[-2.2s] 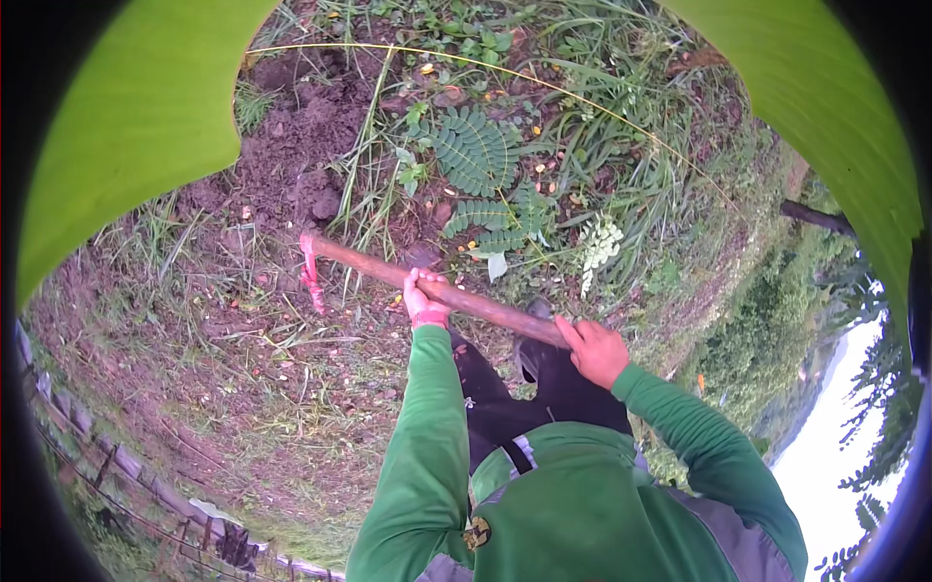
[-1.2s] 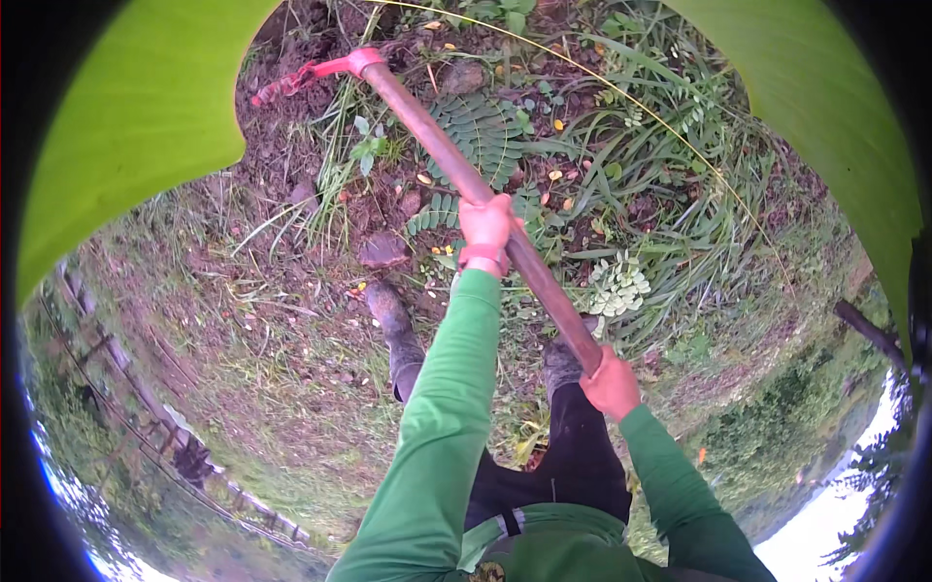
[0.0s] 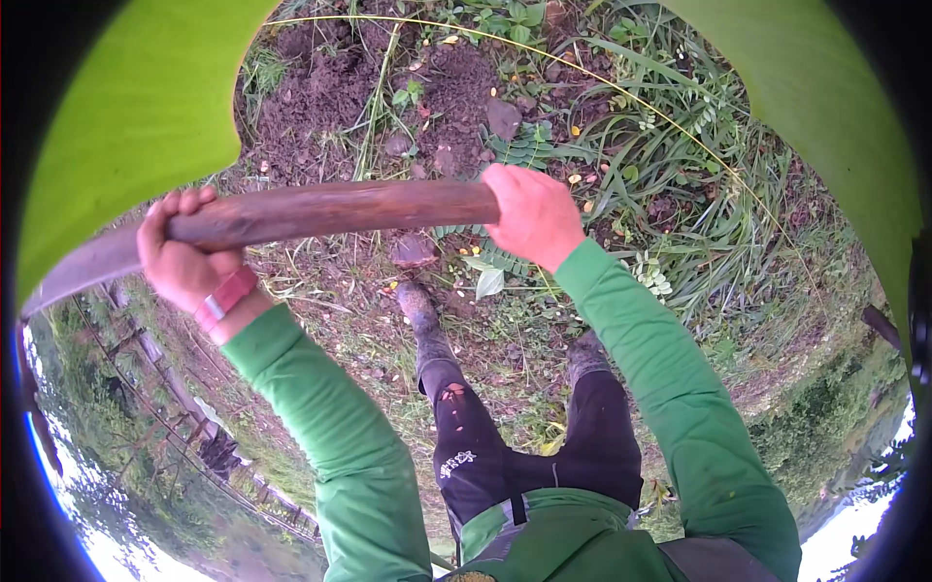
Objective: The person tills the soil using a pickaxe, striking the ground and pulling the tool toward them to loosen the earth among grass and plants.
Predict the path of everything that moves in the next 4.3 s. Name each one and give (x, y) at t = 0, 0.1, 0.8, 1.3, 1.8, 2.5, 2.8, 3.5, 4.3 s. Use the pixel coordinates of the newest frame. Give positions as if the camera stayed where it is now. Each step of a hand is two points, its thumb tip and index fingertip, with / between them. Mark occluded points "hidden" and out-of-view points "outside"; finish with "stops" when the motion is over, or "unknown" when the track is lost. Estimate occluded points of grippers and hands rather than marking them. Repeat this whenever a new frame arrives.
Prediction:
red-headed pickaxe with wooden handle: (182, 233) (341, 182) (428, 173) (455, 225) (453, 166) (445, 271) (603, 241) (648, 268) (680, 269)
left hand: (160, 209)/(164, 209) (359, 163)/(367, 161) (462, 193)/(459, 197) (502, 269)/(495, 264) (500, 176)/(491, 177) (492, 265)/(488, 265) (644, 252)/(640, 252) (652, 254)/(646, 255) (686, 264)/(685, 267)
right hand: (490, 218)/(495, 191) (575, 259)/(581, 240) (518, 410)/(539, 386) (556, 430)/(570, 413) (605, 328)/(613, 315) (608, 369)/(618, 359) (701, 357)/(707, 348) (675, 431)/(687, 415) (709, 386)/(715, 373)

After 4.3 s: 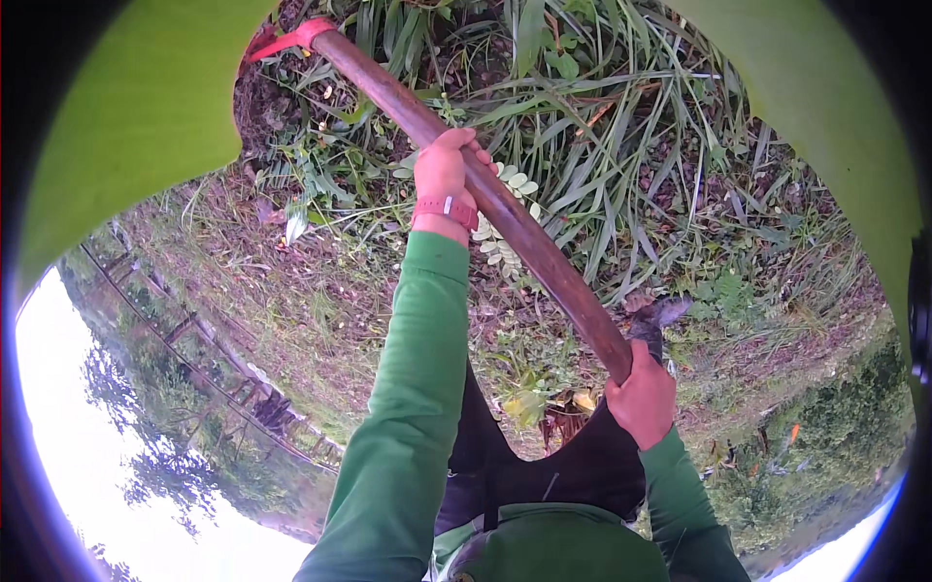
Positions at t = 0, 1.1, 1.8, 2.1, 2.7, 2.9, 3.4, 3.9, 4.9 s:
red-headed pickaxe with wooden handle: (444, 145) (381, 145) (372, 182) (406, 137) (532, 152) (598, 162) (595, 162) (580, 206) (519, 294)
left hand: (471, 135)/(471, 141) (397, 111)/(392, 118) (424, 168)/(422, 173) (422, 118)/(420, 123) (526, 115)/(521, 125) (624, 163)/(616, 169) (606, 149)/(600, 157) (618, 216)/(609, 217) (535, 275)/(531, 280)
right hand: (616, 375)/(631, 351) (488, 425)/(520, 395) (626, 328)/(637, 308) (552, 351)/(570, 327) (739, 337)/(751, 319) (702, 426)/(721, 411) (666, 472)/(697, 433) (701, 439)/(719, 410) (692, 383)/(705, 363)

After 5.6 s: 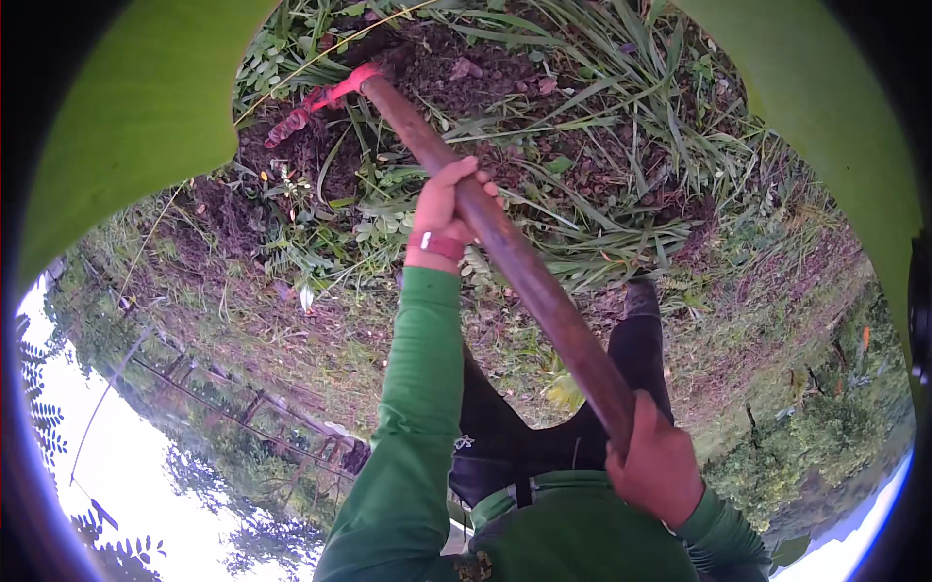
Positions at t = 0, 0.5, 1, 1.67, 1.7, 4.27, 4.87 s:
red-headed pickaxe with wooden handle: (451, 175) (456, 170) (434, 240) (451, 205) (459, 209) (814, 180) (809, 196)
left hand: (471, 158)/(473, 168) (476, 160)/(474, 163) (490, 235)/(478, 233) (477, 200)/(476, 200) (491, 210)/(489, 210) (803, 155)/(804, 160) (827, 212)/(824, 213)
right hand: (617, 447)/(642, 391) (614, 404)/(631, 374) (685, 350)/(689, 333) (618, 417)/(634, 394) (637, 408)/(652, 388) (906, 321)/(908, 286) (871, 349)/(877, 332)

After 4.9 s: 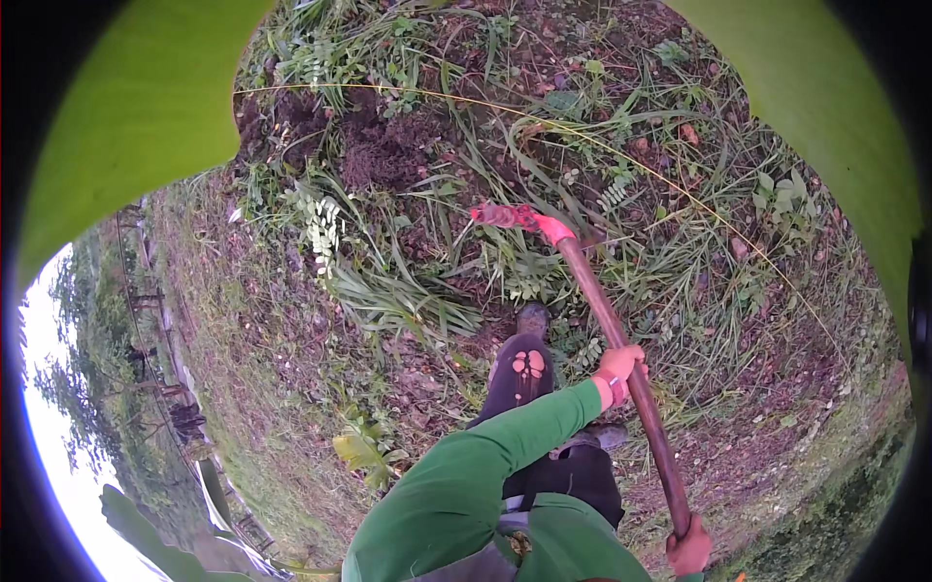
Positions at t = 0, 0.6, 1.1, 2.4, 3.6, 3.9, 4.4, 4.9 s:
red-headed pickaxe with wooden handle: (609, 326) (309, 214) (485, 211) (391, 241) (527, 260) (493, 229) (509, 230) (528, 250)
left hand: (629, 349)/(627, 351) (313, 184)/(317, 189) (487, 200)/(494, 210) (471, 259)/(459, 252) (548, 279)/(548, 283) (549, 252)/(541, 251) (533, 236)/(531, 241) (555, 274)/(553, 277)
right hand: (670, 535)/(685, 516) (580, 282)/(587, 263) (558, 395)/(575, 376) (591, 364)/(600, 348) (605, 425)/(619, 409) (626, 384)/(635, 371) (595, 387)/(607, 374) (609, 422)/(622, 406)

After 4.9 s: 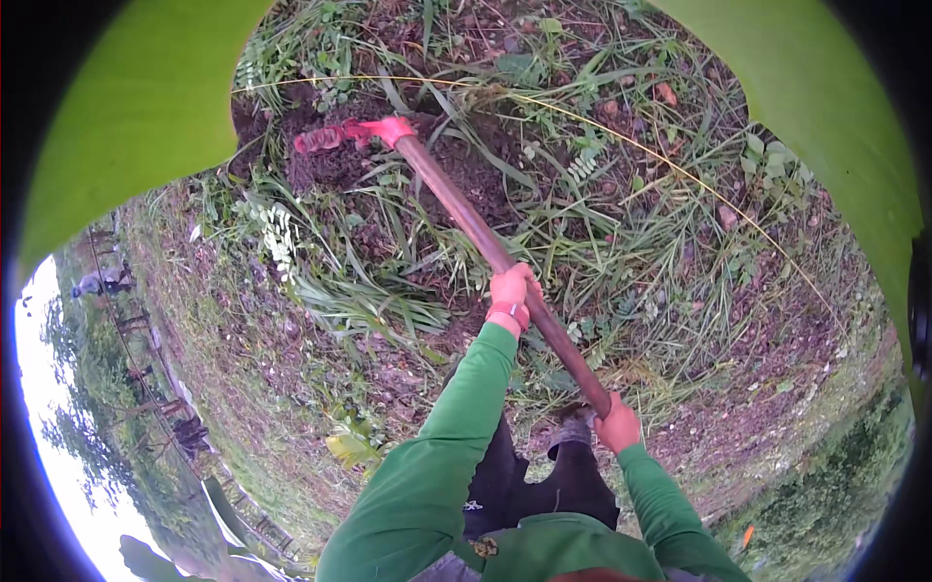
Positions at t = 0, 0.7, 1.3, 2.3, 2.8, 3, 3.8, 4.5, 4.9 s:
red-headed pickaxe with wooden handle: (488, 244) (613, 283) (642, 315) (675, 242) (742, 270) (752, 277) (691, 268) (630, 214) (656, 218)
left hand: (519, 269)/(518, 272) (636, 295)/(632, 296) (604, 253)/(595, 260) (669, 242)/(660, 252) (724, 346)/(703, 345) (729, 399)/(710, 391) (693, 262)/(691, 267) (676, 185)/(671, 190) (641, 206)/(640, 210)
right hand: (592, 421)/(605, 402) (671, 440)/(680, 431) (638, 521)/(661, 468) (801, 417)/(809, 371) (797, 368)/(796, 340) (793, 343)/(790, 329) (779, 390)/(781, 366) (750, 266)/(752, 251) (775, 368)/(779, 343)

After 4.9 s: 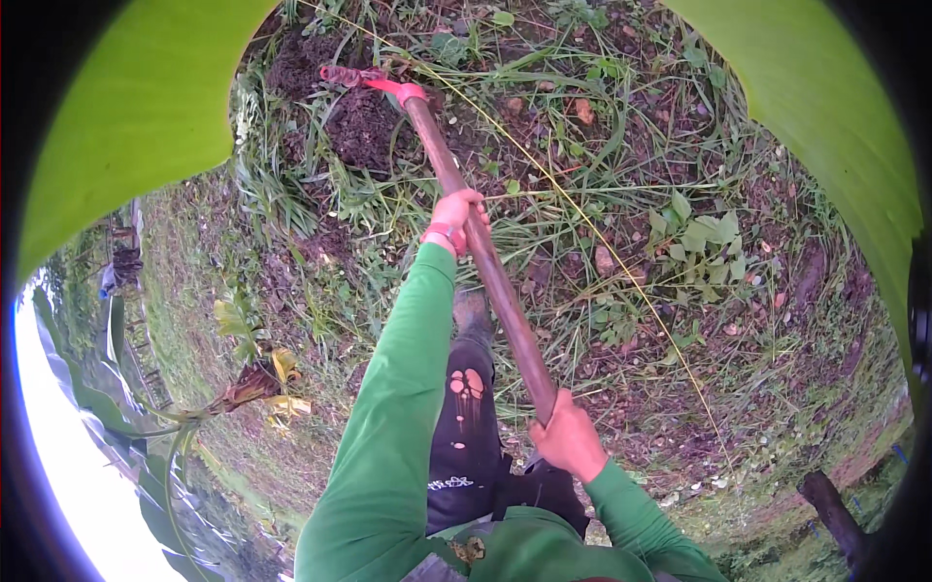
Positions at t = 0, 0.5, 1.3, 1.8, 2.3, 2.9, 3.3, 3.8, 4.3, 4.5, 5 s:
red-headed pickaxe with wooden handle: (460, 204) (481, 253) (478, 226) (473, 256) (479, 266) (516, 310) (578, 353) (560, 364) (500, 326) (564, 323) (557, 347)
left hand: (475, 196)/(473, 200) (510, 270)/(511, 273) (478, 224)/(470, 228) (499, 273)/(498, 276) (508, 290)/(503, 288) (583, 328)/(565, 314) (579, 339)/(574, 342) (588, 389)/(582, 385) (574, 333)/(561, 328) (581, 327)/(574, 326) (570, 354)/(566, 353)
right hand: (536, 422)/(560, 402) (582, 432)/(598, 416) (542, 420)/(562, 405) (543, 438)/(557, 421) (559, 434)/(569, 424) (642, 422)/(648, 415) (592, 534)/(613, 515) (605, 502)/(614, 494) (635, 401)/(643, 389) (614, 466)/(625, 456) (572, 507)/(588, 494)

